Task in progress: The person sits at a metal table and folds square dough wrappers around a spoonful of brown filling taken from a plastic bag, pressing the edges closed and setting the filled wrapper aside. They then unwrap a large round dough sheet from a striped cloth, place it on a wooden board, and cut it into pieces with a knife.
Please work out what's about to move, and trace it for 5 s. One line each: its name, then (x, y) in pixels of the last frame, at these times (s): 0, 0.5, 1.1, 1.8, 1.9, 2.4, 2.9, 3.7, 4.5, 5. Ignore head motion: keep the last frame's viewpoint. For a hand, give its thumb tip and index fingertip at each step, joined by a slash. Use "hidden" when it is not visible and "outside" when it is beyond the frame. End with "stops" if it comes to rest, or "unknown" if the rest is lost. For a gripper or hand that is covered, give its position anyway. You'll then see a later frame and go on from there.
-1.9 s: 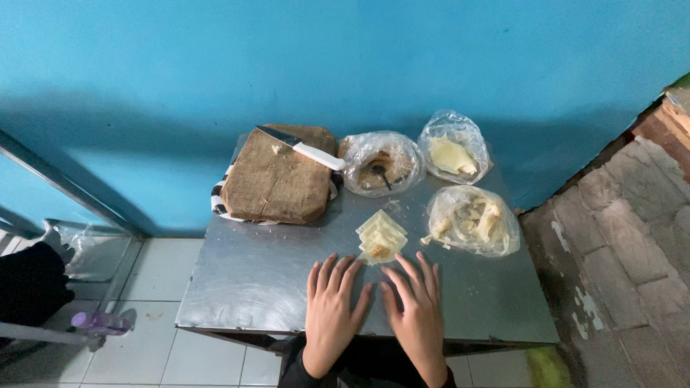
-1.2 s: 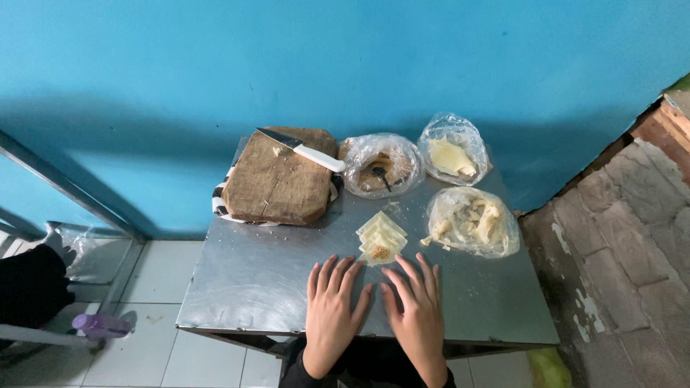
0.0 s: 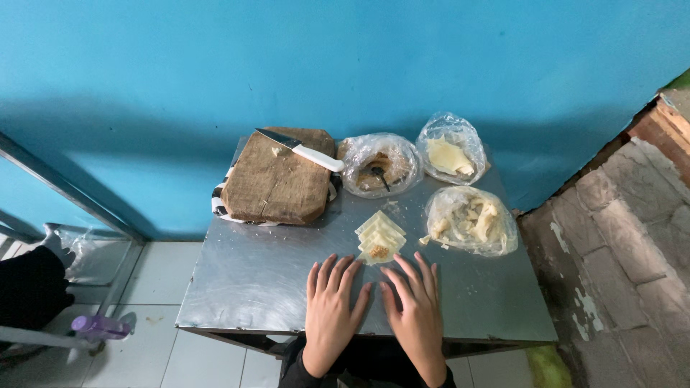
left hand: (368, 286)/(356, 259) (368, 285)/(356, 259) (345, 292)/(354, 265) (354, 270)/(356, 259) (354, 268)/(359, 255) (360, 266)/(369, 248) (376, 266)/(378, 253) (371, 276)/(376, 260) (371, 276)/(377, 260) (379, 282)/(373, 263)
right hand: (382, 286)/(386, 269) (383, 286)/(386, 270) (405, 294)/(401, 274) (402, 261)/(403, 252) (403, 261)/(404, 254) (401, 253)/(399, 246) (395, 254)/(393, 247) (388, 261)/(390, 250) (403, 266)/(391, 259) (406, 273)/(391, 263)

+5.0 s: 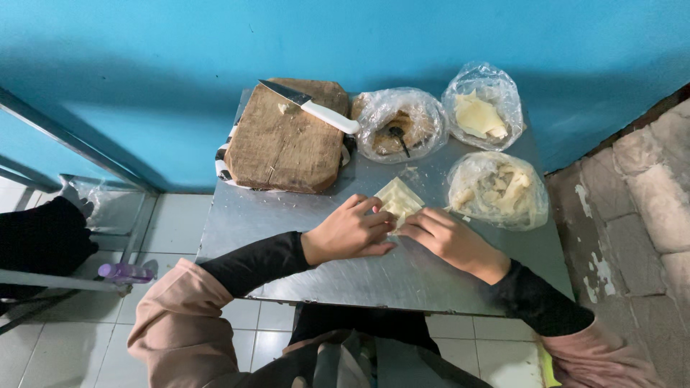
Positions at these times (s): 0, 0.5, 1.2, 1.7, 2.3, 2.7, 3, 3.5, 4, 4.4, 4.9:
left hand: (391, 249)/(386, 229) (391, 233)/(389, 222) (389, 228)/(386, 219) (386, 230)/(383, 221) (392, 219)/(376, 218) (388, 219)/(388, 214) (389, 230)/(387, 217) (389, 223)/(380, 218) (388, 219)/(378, 215) (389, 215)/(388, 205) (390, 215)/(386, 206)
right hand: (420, 241)/(404, 231) (406, 228)/(408, 220) (410, 231)/(404, 221) (405, 228)/(406, 221) (408, 219)/(408, 215) (404, 216)/(413, 212) (406, 219)/(404, 214) (405, 221)/(404, 215) (401, 215)/(416, 210) (404, 219)/(398, 208) (401, 215)/(401, 206)

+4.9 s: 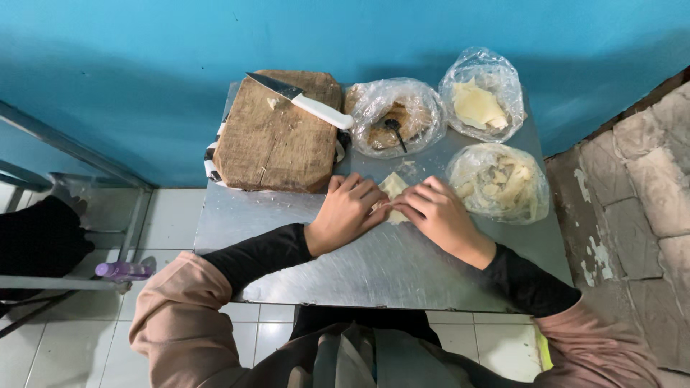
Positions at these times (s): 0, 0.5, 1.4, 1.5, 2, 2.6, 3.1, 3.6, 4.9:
square dough wrapper: (395, 203) (394, 199) (394, 197) (394, 194) (406, 180) (448, 347) (427, 285) hidden hidden
left hand: (387, 210)/(383, 200) (388, 209)/(385, 198) (385, 220)/(382, 208) (385, 222)/(382, 209) (383, 223)/(377, 211) (377, 206)/(372, 199) (368, 200)/(364, 194) (365, 203)/(366, 196) (374, 222)/(382, 208)
right hand: (398, 210)/(398, 200) (399, 207)/(397, 194) (402, 205)/(395, 190) (401, 201)/(395, 188) (406, 185)/(405, 175) (458, 350)/(446, 339) (426, 271)/(417, 267) (418, 274)/(409, 266) (401, 146)/(398, 135)

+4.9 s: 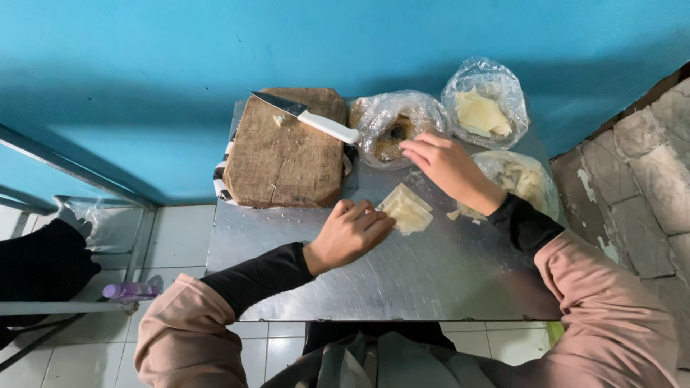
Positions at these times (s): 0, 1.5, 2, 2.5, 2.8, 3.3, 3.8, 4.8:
small black spoon: (401, 136) (406, 138) (424, 161) (425, 208) (421, 211) (420, 217) (430, 215) (400, 145)
left hand: (383, 232)/(390, 219) (382, 232)/(391, 221) (387, 230)/(384, 222) (388, 222)/(386, 218) (389, 221)/(386, 216) (389, 220)/(386, 216) (389, 225)/(387, 219) (394, 229)/(398, 219)
right hand: (405, 156)/(402, 145) (426, 132)/(417, 130) (459, 157)/(448, 156) (462, 210)/(449, 205) (458, 216)/(446, 208) (455, 233)/(446, 220) (468, 219)/(457, 212) (425, 224)/(428, 215)

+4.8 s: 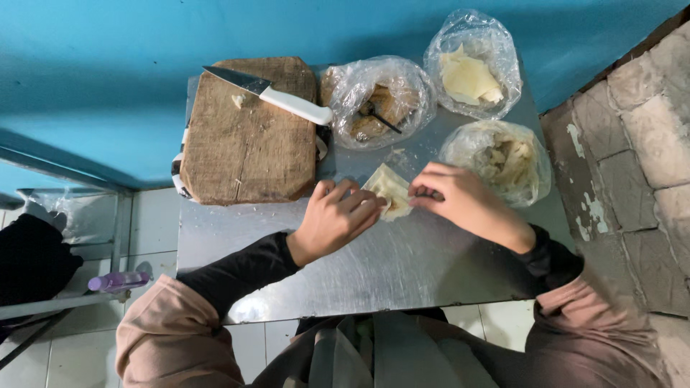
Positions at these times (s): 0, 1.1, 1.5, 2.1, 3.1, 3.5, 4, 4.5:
left hand: (378, 210)/(382, 200) (368, 222)/(380, 209) (367, 225)/(381, 210) (365, 220)/(381, 209) (376, 215)/(375, 204) stops
right hand: (411, 203)/(413, 193) (397, 215)/(394, 204) (400, 216)/(393, 206) (400, 222)/(393, 211) (394, 212)/(394, 202) (403, 215)/(393, 206) (395, 211)/(393, 202) (395, 211)/(393, 203)

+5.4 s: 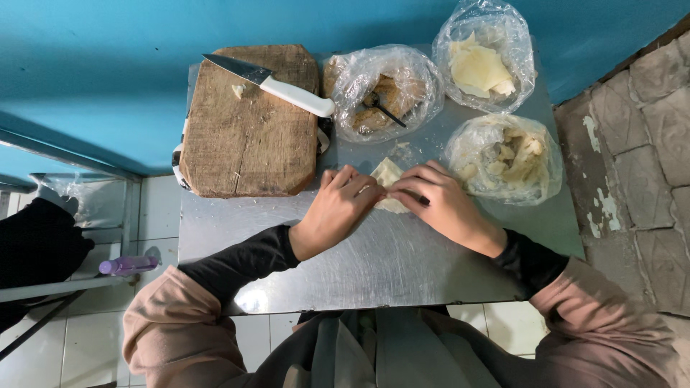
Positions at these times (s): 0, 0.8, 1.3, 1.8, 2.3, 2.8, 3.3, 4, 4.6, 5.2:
square dough wrapper: (387, 192) (387, 191) (386, 189) (387, 185) (386, 181) (386, 177) (393, 167) (458, 240) (441, 269) hidden
left hand: (376, 202)/(379, 192) (381, 201)/(377, 191) (382, 200)/(379, 187) (381, 197)/(378, 185) (377, 193)/(376, 178) (381, 200)/(376, 172) (380, 205)/(374, 192) (370, 182)/(372, 174) (354, 158)/(353, 160) (350, 170)/(354, 164)
right hand: (398, 198)/(394, 189) (396, 200)/(390, 189) (397, 196)/(394, 187) (397, 193)/(391, 183) (397, 189)/(390, 179) (402, 186)/(387, 174) (395, 172)/(388, 158) (475, 256)/(467, 237) (436, 264)/(430, 261) (429, 236)/(426, 230)

